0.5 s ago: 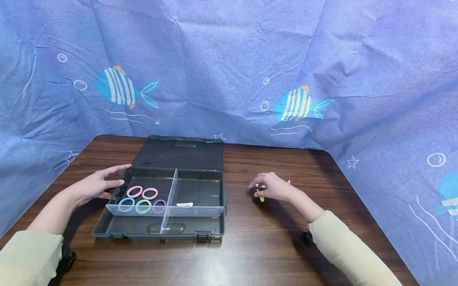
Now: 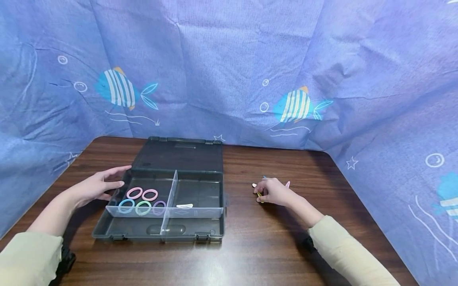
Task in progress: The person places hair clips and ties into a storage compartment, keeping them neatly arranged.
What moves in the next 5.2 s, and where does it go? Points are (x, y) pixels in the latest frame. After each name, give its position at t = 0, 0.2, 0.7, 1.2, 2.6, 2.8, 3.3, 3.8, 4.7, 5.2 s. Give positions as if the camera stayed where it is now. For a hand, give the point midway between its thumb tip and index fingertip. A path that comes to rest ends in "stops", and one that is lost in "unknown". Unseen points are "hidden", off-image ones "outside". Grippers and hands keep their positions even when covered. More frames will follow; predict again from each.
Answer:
yellow hair clip: (260, 197) (260, 196) (258, 195) (260, 197) (226, 186) (217, 187) (199, 189) (187, 191) (187, 200) (185, 200)
right hand: (256, 198) (257, 198) (259, 197) (259, 197) (222, 186) (213, 187) (195, 188) (185, 190) (183, 199) (182, 201)

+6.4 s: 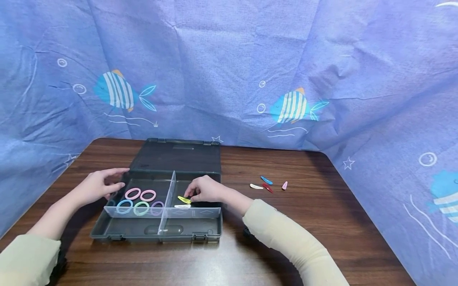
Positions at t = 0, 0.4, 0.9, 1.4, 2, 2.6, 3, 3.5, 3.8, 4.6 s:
right hand: (186, 200) (183, 201) (184, 199) (198, 191) (231, 179) (252, 178) (254, 181) (252, 185) stops

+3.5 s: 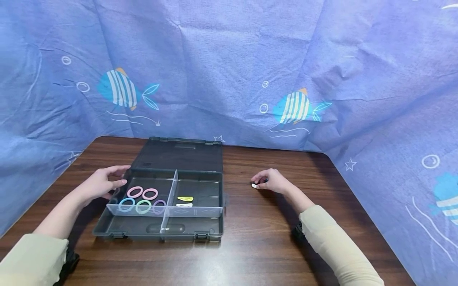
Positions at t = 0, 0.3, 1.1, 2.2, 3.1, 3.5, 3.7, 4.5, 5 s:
white hair clip: (257, 187) (257, 187) (255, 187) (244, 173) (214, 169) (200, 172) (197, 175) (188, 191) (186, 192)
right hand: (254, 185) (253, 186) (252, 188) (240, 172) (210, 167) (194, 172) (190, 174) (182, 191) (182, 193)

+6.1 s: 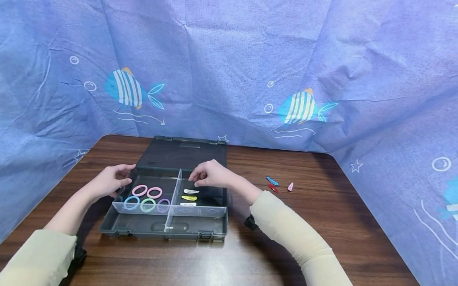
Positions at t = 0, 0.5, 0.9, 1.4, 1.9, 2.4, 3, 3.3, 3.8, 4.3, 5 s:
red hair clip: (273, 188) (273, 188) (273, 188) (273, 188) (273, 188) (271, 186) (271, 186) (271, 186) (269, 184) (264, 180) (243, 174)
right hand: (192, 183) (210, 177) (234, 174) (257, 179) (272, 184) (271, 188) (272, 188) (273, 187) (270, 186) (264, 182) (242, 175)

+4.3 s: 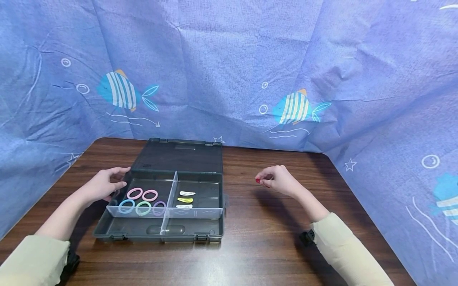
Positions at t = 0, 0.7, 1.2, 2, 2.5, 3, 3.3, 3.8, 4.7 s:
red hair clip: (259, 180) (238, 175) (217, 178) (203, 199) (203, 205) (204, 205) (204, 205) stops
right hand: (259, 182) (237, 175) (216, 179) (201, 200) (203, 205) (203, 206) (203, 207) (202, 202) (236, 183)

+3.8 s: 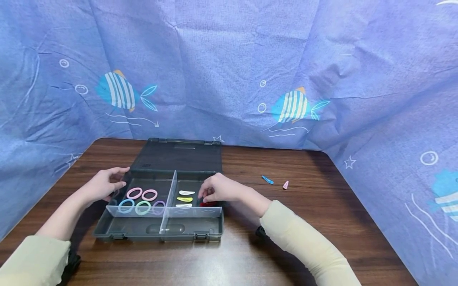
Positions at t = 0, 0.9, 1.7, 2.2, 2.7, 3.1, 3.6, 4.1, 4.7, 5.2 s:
blue hair clip: (267, 180) (267, 180) (267, 180) (267, 180) (266, 180) (265, 179) (265, 179) (265, 174) (257, 166) (241, 163)
right hand: (201, 201) (235, 182) (263, 173) (265, 177) (266, 180) (266, 181) (267, 181) (265, 176) (257, 168) (242, 165)

